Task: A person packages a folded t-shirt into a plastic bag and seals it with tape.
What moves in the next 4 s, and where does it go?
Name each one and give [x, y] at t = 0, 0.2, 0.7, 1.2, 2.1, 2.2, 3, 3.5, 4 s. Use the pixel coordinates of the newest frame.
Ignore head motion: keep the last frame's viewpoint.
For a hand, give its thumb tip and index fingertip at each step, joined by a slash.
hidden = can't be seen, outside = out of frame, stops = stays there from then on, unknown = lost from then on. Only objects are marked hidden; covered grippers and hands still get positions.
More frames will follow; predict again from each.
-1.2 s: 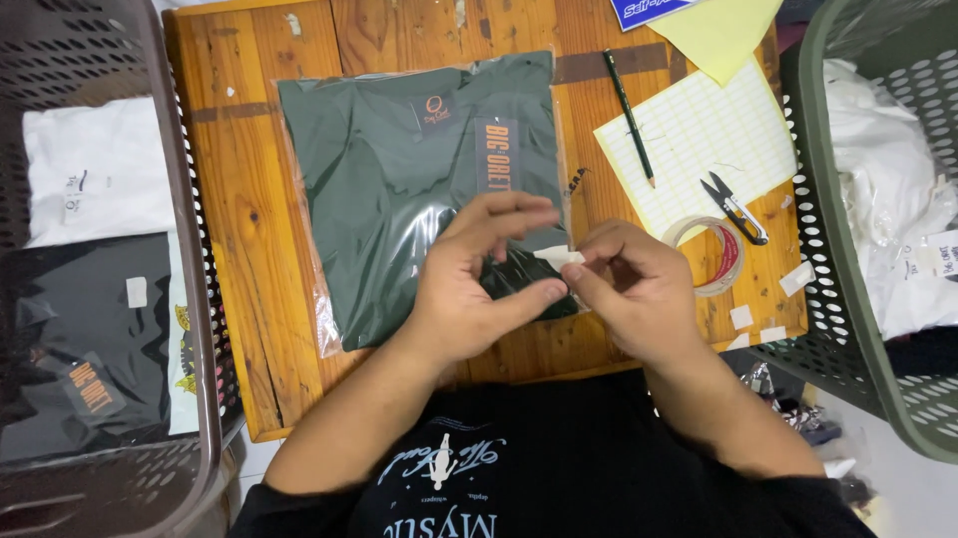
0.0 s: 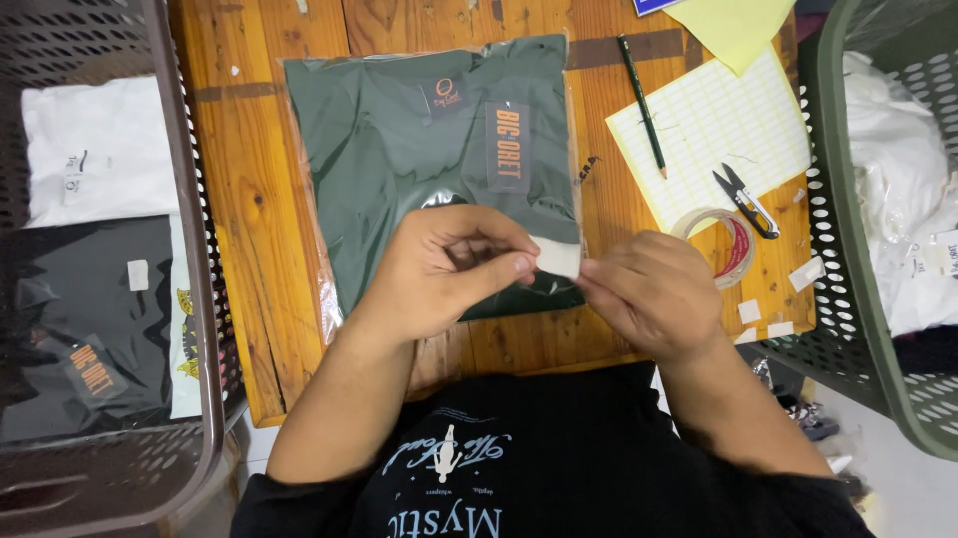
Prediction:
small piece of tape: [557, 257] [544, 262] [584, 226] [521, 208] [731, 137] [732, 147] [686, 134] [701, 133] [674, 152]
left hand: [529, 262]/[536, 249] [533, 273]/[533, 258] [525, 256]/[545, 210] [467, 241]/[425, 161] [484, 277]/[460, 192] [441, 264]/[424, 199] [339, 309]/[319, 268] [529, 245]/[550, 229] [576, 231]/[595, 171]
right hand: [582, 272]/[575, 267] [613, 265]/[599, 238] [596, 226]/[596, 226] [513, 268]/[533, 208] [632, 221]/[736, 152] [622, 237]/[738, 160] [601, 233]/[700, 152] [609, 240]/[709, 140] [613, 249]/[685, 155]

